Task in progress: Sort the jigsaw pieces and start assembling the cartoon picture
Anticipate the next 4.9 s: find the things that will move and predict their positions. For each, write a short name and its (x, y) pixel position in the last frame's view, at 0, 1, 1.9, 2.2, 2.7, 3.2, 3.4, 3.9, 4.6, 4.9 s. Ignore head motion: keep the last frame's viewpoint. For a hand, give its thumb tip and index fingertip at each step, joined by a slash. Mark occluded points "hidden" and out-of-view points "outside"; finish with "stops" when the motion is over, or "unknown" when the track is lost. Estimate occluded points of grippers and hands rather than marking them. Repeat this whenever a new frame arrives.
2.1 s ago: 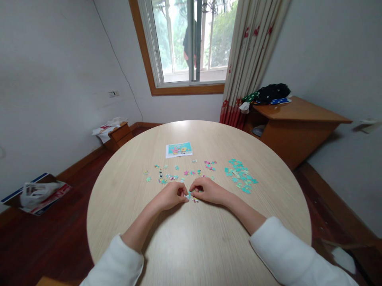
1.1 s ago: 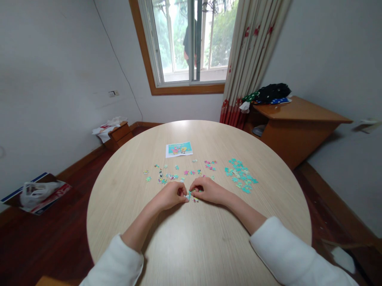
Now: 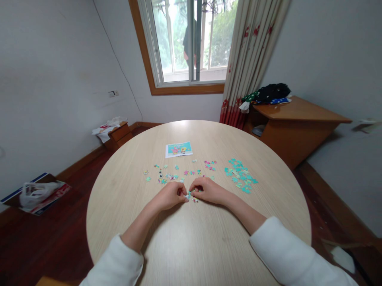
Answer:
blue patterned jigsaw piece: hidden hidden hidden hidden hidden hidden hidden (163, 175) (175, 176) (175, 176)
left hand: (188, 200)/(186, 198) (189, 206)/(186, 202) (182, 201)/(181, 200) (180, 201)/(180, 199) (180, 202)/(178, 200) (174, 177)/(171, 183) (163, 172)/(166, 173) (166, 176)/(167, 175) (172, 174)/(173, 174) (173, 175)/(174, 176)

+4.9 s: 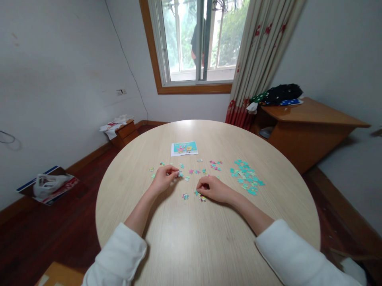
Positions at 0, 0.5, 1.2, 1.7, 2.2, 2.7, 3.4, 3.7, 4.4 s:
blue and pink jigsaw piece: (186, 196) (186, 196) (186, 196) (186, 196) (186, 196) (186, 196) (187, 195) (188, 188) (192, 183)
blue patterned jigsaw piece: (180, 174) (180, 174) (180, 175) (184, 177) (190, 182) (194, 185) (196, 183) stops
left hand: (179, 173)/(179, 174) (179, 173)/(179, 175) (179, 173)/(179, 176) (181, 175)/(184, 176) (188, 180)/(186, 181) (190, 185)/(187, 186) (186, 199)/(188, 196) (188, 190)/(189, 190) (195, 183)/(190, 183)
right hand: (199, 190)/(198, 194) (199, 191)/(198, 194) (199, 190)/(199, 194) (201, 180)/(198, 181) (196, 180)/(193, 180) (195, 183)/(196, 186) (197, 181)/(198, 184) stops

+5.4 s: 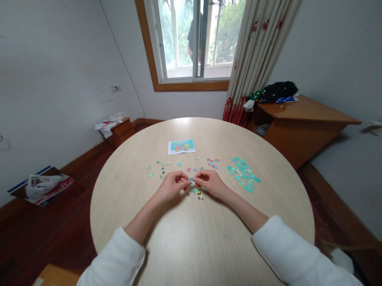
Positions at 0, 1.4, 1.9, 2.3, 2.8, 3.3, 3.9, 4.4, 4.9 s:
blue and pink jigsaw piece: (190, 182) (190, 185) hidden hidden hidden hidden hidden (177, 173) (174, 177)
blue patterned jigsaw piece: (193, 181) (193, 182) (195, 175) (195, 177) (192, 180) (191, 181) (188, 183) (176, 185) (176, 185)
left hand: (192, 182)/(189, 184) (192, 182)/(190, 184) (181, 185)/(183, 187) (178, 185)/(181, 187) (187, 183)/(189, 176) (189, 185)/(193, 179) (187, 186)/(187, 182) (172, 175)/(175, 173) (173, 176)/(173, 176)
right hand: (192, 179)/(195, 183) (192, 179)/(195, 183) (194, 174)/(197, 177) (195, 176)/(195, 177) (194, 179)/(190, 178) (192, 181)/(188, 178) (196, 178)/(192, 175) stops

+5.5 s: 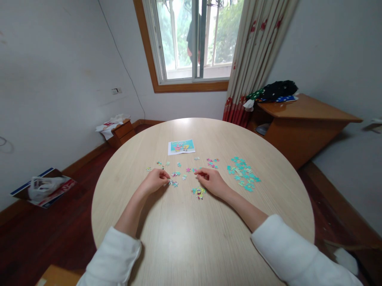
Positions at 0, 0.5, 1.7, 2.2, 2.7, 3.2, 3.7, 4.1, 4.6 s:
blue and pink jigsaw piece: (171, 182) (171, 182) (177, 182) (177, 182) (178, 185) (178, 185) (178, 185) (178, 185) hidden
left hand: (169, 182)/(170, 181) (169, 180)/(170, 181) (176, 181)/(174, 181) (176, 181)/(175, 181) (176, 179)/(177, 180) (176, 175)/(178, 172) (177, 176)/(179, 176) (180, 174)/(181, 175) (184, 176)/(183, 177)
right hand: (198, 176)/(194, 176) (193, 182)/(189, 182) (186, 186)/(182, 184) (188, 184)/(183, 182) (189, 183)/(184, 182) (189, 185)/(183, 181) (189, 182)/(187, 183) (190, 181)/(186, 176) (189, 178)/(188, 174)

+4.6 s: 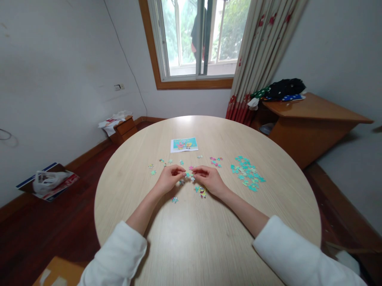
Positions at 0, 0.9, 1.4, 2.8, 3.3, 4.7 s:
pale green jigsaw piece: (192, 178) (192, 178) (192, 177) (191, 178) (191, 178) (182, 181)
right hand: (192, 176)/(191, 172) (191, 176)/(192, 172) (189, 178)/(190, 174) (191, 176)/(192, 173) (190, 177)/(191, 174) (186, 194)/(180, 194)

